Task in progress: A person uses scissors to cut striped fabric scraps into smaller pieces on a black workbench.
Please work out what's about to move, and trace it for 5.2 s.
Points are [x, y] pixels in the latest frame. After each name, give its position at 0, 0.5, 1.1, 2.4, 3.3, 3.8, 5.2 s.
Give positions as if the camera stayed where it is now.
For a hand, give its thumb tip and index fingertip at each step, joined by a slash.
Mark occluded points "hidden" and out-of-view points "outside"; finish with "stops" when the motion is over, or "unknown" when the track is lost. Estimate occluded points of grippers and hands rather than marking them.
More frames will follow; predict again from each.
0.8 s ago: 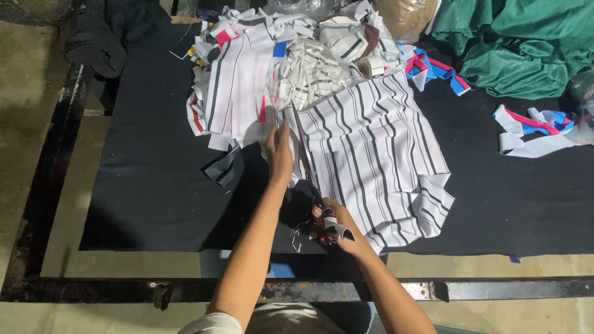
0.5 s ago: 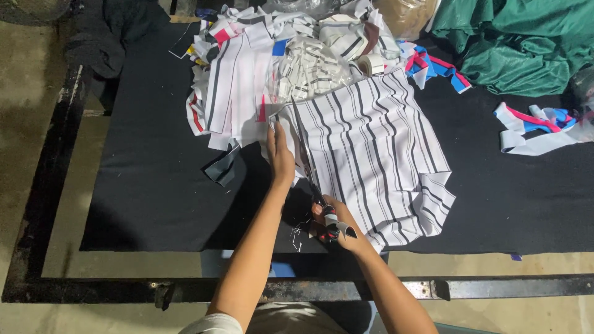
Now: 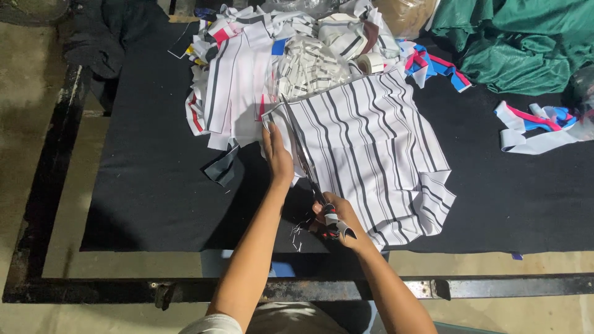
large scissors with red wrapped handles: [308, 174] [308, 174] [308, 173] [309, 166] [309, 166] [310, 167] [390, 160]
narrow striped fabric strip: [286, 139] [286, 139] [285, 138] [288, 141] [289, 141] [290, 140] [308, 155]
left hand: [272, 131]/[266, 126] [273, 129]/[267, 124] [271, 129]/[264, 125] [277, 134]/[269, 129] [278, 136]/[272, 130] [277, 137]/[272, 131] [310, 135]/[313, 134]
right hand: [307, 207]/[315, 217] [307, 207]/[317, 220] [307, 207]/[314, 217] [311, 197]/[321, 211] [311, 199]/[324, 214] [314, 198]/[323, 212] [381, 196]/[394, 185]

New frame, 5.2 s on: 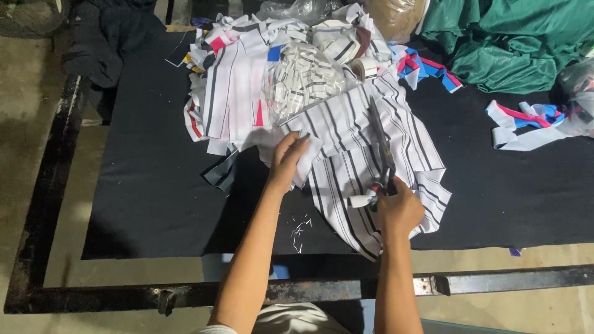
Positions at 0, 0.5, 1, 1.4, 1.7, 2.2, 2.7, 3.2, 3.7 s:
narrow striped fabric strip: [306, 156] [310, 166] [354, 186] [365, 197] [359, 198] [351, 200] [284, 137] [249, 61] [247, 84]
left hand: [308, 136]/[310, 136] [318, 147]/[318, 149] [358, 185]/[356, 183] [339, 210]/[338, 207] [337, 220]/[335, 217] [357, 215]/[347, 183] [291, 115]/[280, 96] [248, 51]/[244, 34] [274, 143]/[270, 135]
right hand: [378, 195]/[391, 184] [369, 195]/[386, 190] [344, 195]/[351, 197] [414, 189]/[411, 195] [395, 187]/[394, 188] [353, 204]/[350, 203] [371, 186]/[368, 184] [356, 187]/[352, 188] [383, 184]/[390, 179]

